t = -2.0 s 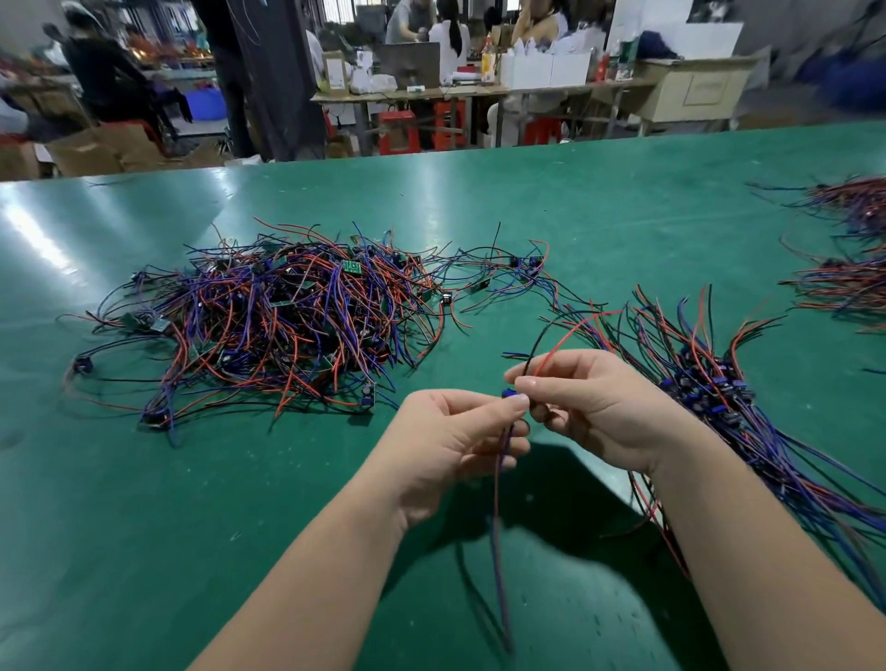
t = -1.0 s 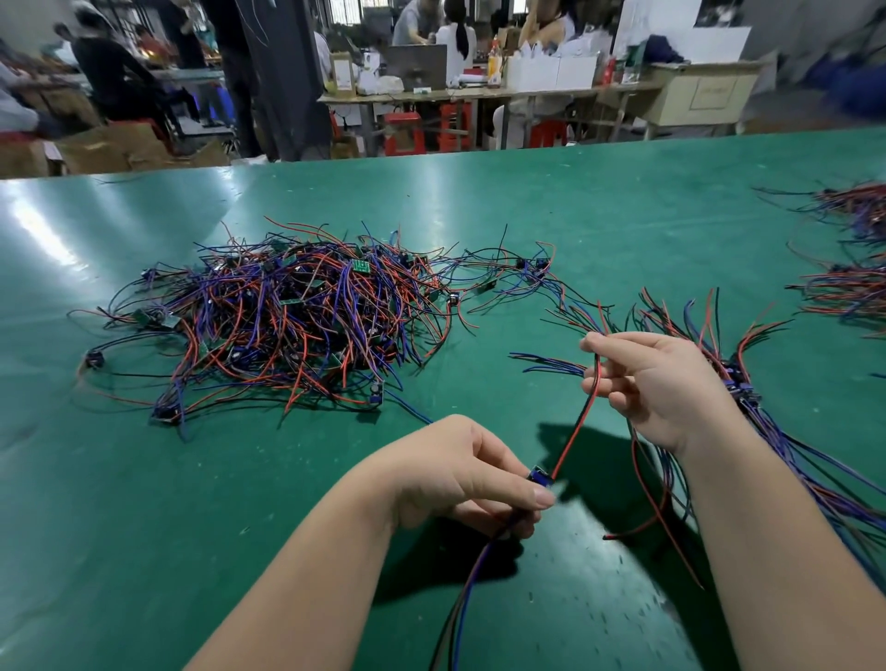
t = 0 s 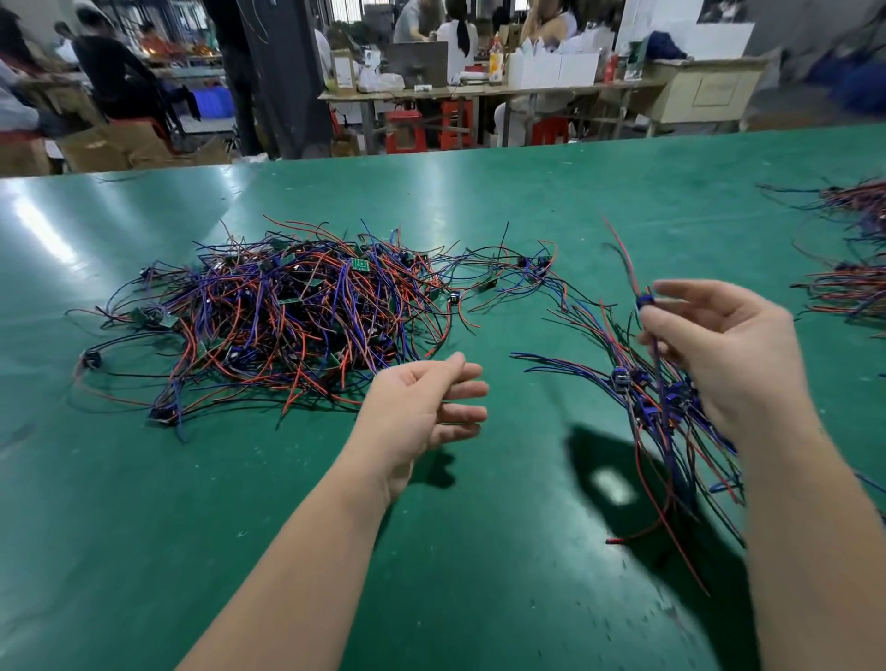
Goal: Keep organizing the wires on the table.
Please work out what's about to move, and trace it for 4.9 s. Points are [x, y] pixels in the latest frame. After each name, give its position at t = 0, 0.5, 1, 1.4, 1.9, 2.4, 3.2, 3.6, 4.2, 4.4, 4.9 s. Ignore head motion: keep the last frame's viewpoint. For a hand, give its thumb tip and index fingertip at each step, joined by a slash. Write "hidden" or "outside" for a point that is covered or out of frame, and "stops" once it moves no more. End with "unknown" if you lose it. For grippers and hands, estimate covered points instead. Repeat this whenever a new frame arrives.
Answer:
small module with colored wires: [645, 302] [640, 378] hidden hidden hidden hidden hidden hidden hidden hidden hidden
small module with colored wires: [373, 392] [372, 390] [425, 360] [514, 404] [508, 414] [526, 394] [558, 470] [526, 403] [529, 398] [535, 406] [544, 485]
left hand: [465, 355]/[481, 375] [407, 392]/[370, 358] [448, 352]/[450, 320] [522, 412]/[538, 350] [528, 428]/[496, 294] [524, 392]/[524, 393] [579, 471]/[582, 456] [559, 402]/[545, 396] [559, 421]/[523, 390] [510, 391]/[522, 387] [554, 472]/[543, 445]
right hand: [635, 318]/[648, 292] [641, 387]/[643, 376] [532, 367]/[515, 364] [528, 348]/[505, 363] [499, 405]/[503, 385] [522, 371]/[523, 373] [615, 307]/[623, 323] [589, 336]/[569, 349] [528, 378]/[513, 372] [534, 383]/[522, 383] [593, 322]/[590, 336]

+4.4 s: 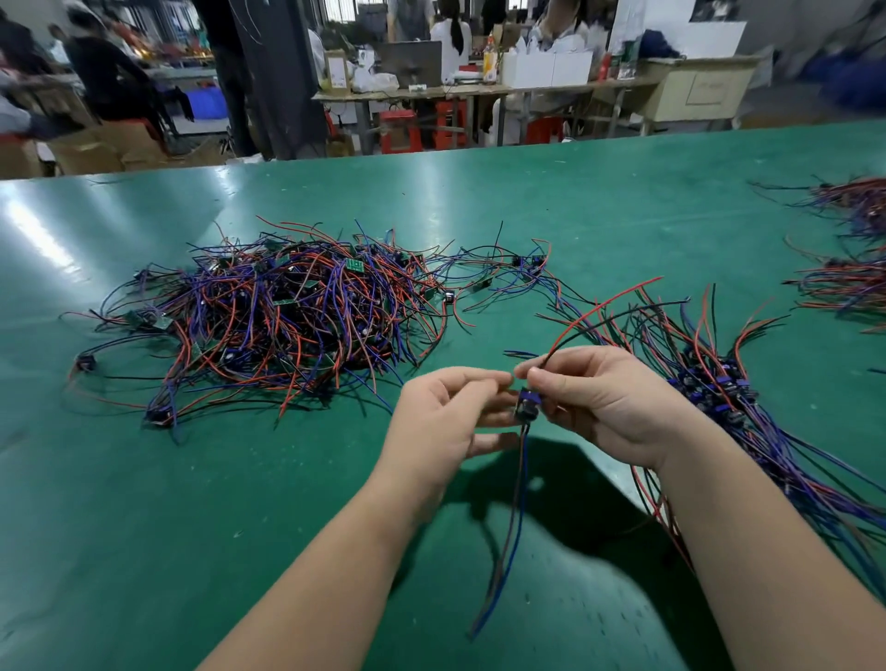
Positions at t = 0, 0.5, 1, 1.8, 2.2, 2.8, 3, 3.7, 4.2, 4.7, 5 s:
small module with colored wires: [527, 405] [539, 483] [497, 431] [603, 373] [615, 389] hidden hidden hidden hidden hidden hidden
small module with colored wires: hidden hidden hidden hidden hidden [330, 377] [326, 358] [352, 311] [448, 343] [499, 403] [509, 419]
left hand: [504, 390]/[516, 387] [548, 470]/[537, 443] [505, 419]/[503, 422] [412, 362]/[416, 347] [360, 385]/[323, 352] [349, 372]/[326, 352] [338, 345]/[321, 348] [341, 297]/[388, 293] [441, 332]/[473, 345] [496, 382]/[500, 426] [518, 387]/[518, 438]
right hand: [528, 382]/[516, 382] [586, 321]/[584, 335] [673, 316]/[658, 308] [589, 384]/[586, 375] [619, 406]/[609, 403] [574, 373]/[571, 385] [566, 368]/[561, 377] [508, 388]/[488, 387] [483, 404]/[457, 383] [504, 374]/[497, 351] [499, 394]/[496, 385]

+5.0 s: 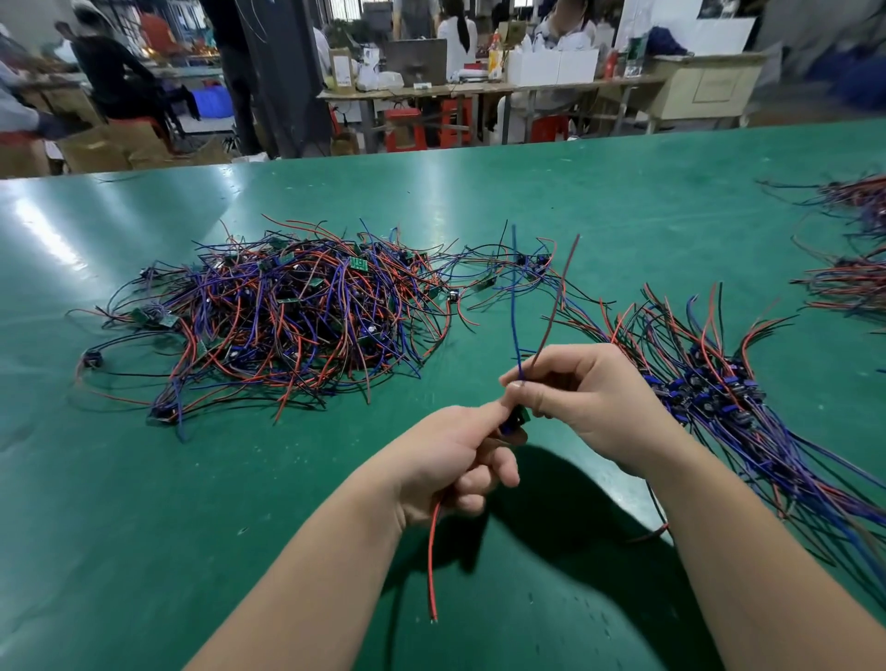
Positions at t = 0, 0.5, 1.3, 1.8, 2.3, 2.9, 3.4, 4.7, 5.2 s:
small module with colored wires: [514, 418] [523, 423] [526, 467] [474, 348] [490, 374] [561, 367] [558, 476] [597, 354] [624, 380]
left hand: [523, 386]/[523, 437] [529, 404]/[539, 403] [533, 461]/[563, 440] [465, 348]/[454, 346] [504, 359]/[471, 378] [525, 409]/[550, 399] [578, 486]/[572, 482] [465, 360]/[481, 380] [358, 374]/[348, 354]
right hand: [504, 393]/[501, 384] [521, 387]/[532, 394] [602, 321]/[616, 330] [530, 381]/[528, 366] [510, 371]/[504, 402] [560, 336]/[558, 337] [579, 332]/[583, 335] [587, 361]/[587, 352] [630, 391]/[639, 393]

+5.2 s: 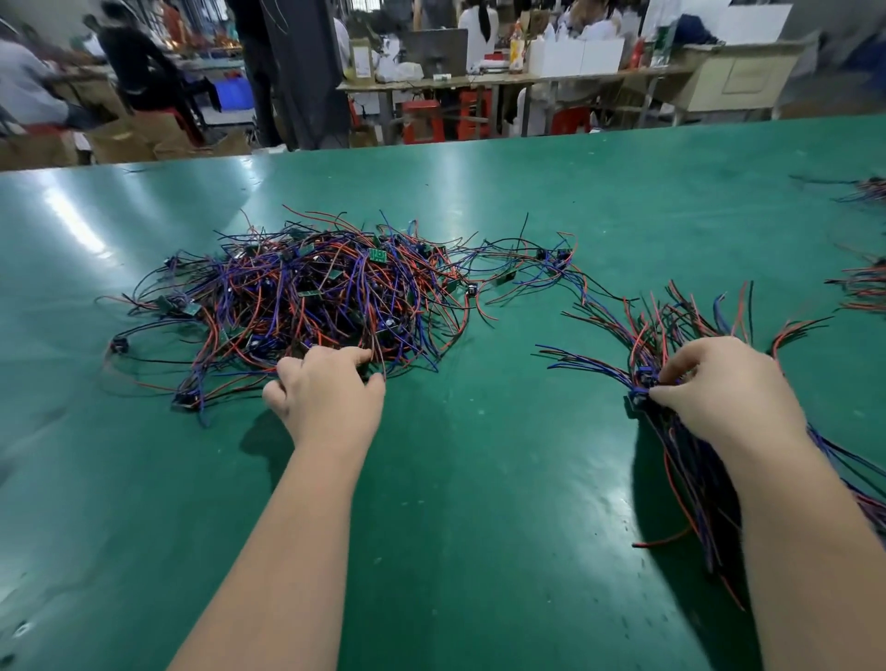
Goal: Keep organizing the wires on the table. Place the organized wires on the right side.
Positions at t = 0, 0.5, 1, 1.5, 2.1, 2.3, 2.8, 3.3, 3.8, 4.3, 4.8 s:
small module with colored wires: [368, 368] [362, 334] [523, 302] [478, 322] [536, 404] [548, 410] [571, 453] [549, 459] [507, 362] [553, 379] [551, 422]
left hand: [376, 366]/[366, 346] [364, 316]/[367, 334] [557, 402]/[540, 398] [465, 324]/[498, 337] [536, 386]/[530, 375] [550, 406]/[557, 401] [575, 462]/[581, 464] [554, 465]/[571, 462] [543, 373]/[506, 356] [555, 400]/[544, 380] [561, 423]/[550, 418]
right hand: [652, 390]/[663, 393] [588, 352]/[581, 360] [561, 334]/[531, 334] [533, 400]/[503, 383] [537, 378]/[512, 386] [536, 386]/[530, 387] [626, 323]/[626, 321] [639, 309]/[637, 333] [515, 404]/[504, 385] [548, 353]/[544, 352] [562, 348]/[572, 350]

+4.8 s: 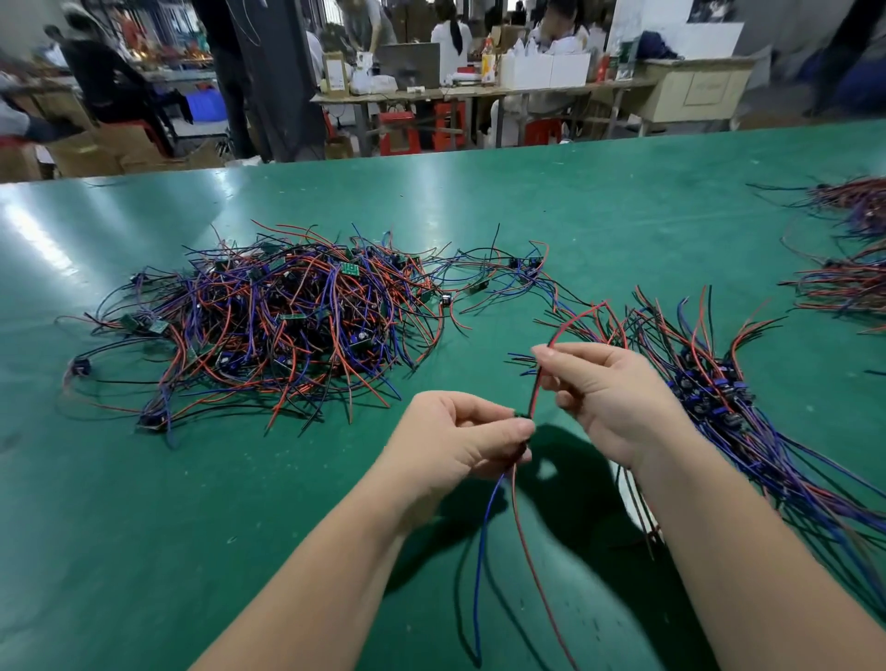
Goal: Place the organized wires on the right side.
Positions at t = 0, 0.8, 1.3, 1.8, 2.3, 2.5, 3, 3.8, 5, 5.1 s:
small module with colored wires: [522, 429] [486, 412] [526, 359] [654, 346] hidden hidden hidden hidden hidden hidden
small module with colored wires: hidden hidden hidden [359, 383] [378, 328] [473, 363] [436, 372] [491, 397] [525, 463] [540, 490]
left hand: [531, 429]/[520, 425] [496, 400]/[488, 408] [468, 366]/[476, 386] [362, 387]/[360, 366] [440, 358]/[444, 347] [535, 437]/[537, 432] [436, 347]/[449, 369] [482, 358]/[517, 363] [544, 446]/[540, 466] [562, 478]/[552, 495]
right hand: [530, 355]/[539, 357] [628, 310]/[603, 322] [516, 369]/[508, 333] [651, 349]/[656, 347] [527, 354]/[515, 368] [491, 376]/[484, 392] [483, 422]/[473, 409] [510, 372]/[478, 366] [539, 350]/[553, 356] [575, 327]/[587, 335]

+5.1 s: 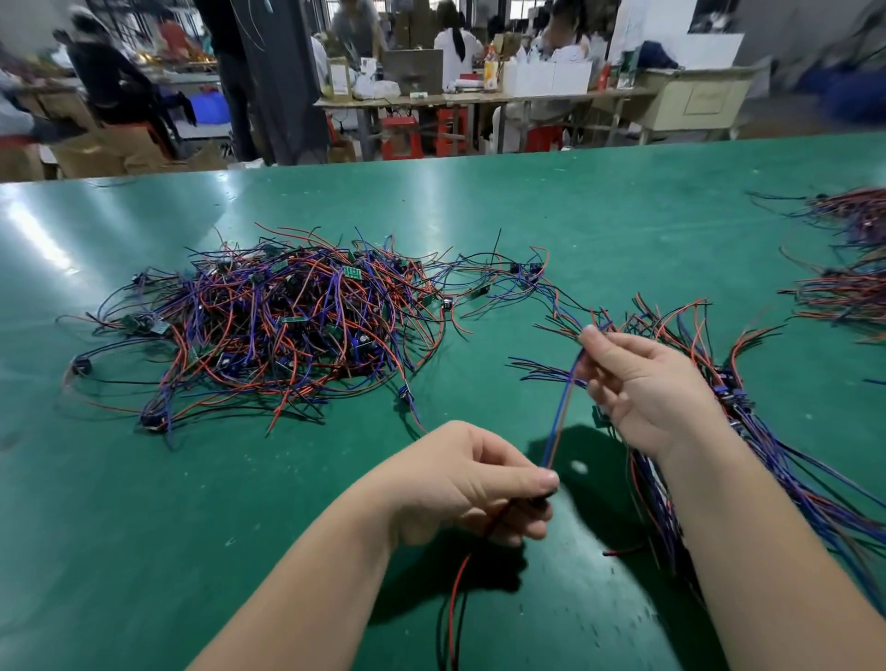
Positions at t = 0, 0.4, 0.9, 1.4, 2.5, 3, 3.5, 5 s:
small module with colored wires: [540, 495] [524, 487] [456, 359] [466, 346] [578, 358] [527, 423] [543, 510] [708, 290]
left hand: [562, 483]/[553, 500] [548, 480]/[545, 482] [445, 353]/[470, 344] [455, 354]/[473, 349] [531, 419]/[551, 386] [539, 423]/[546, 421] [559, 528]/[546, 517] [410, 382]/[423, 382]
right hand: [576, 333]/[587, 341] [598, 328]/[616, 339] [508, 420]/[507, 383] [504, 378]/[485, 351] [563, 331]/[537, 327] [513, 382]/[508, 381] [572, 346]/[577, 340] [710, 290]/[711, 283]

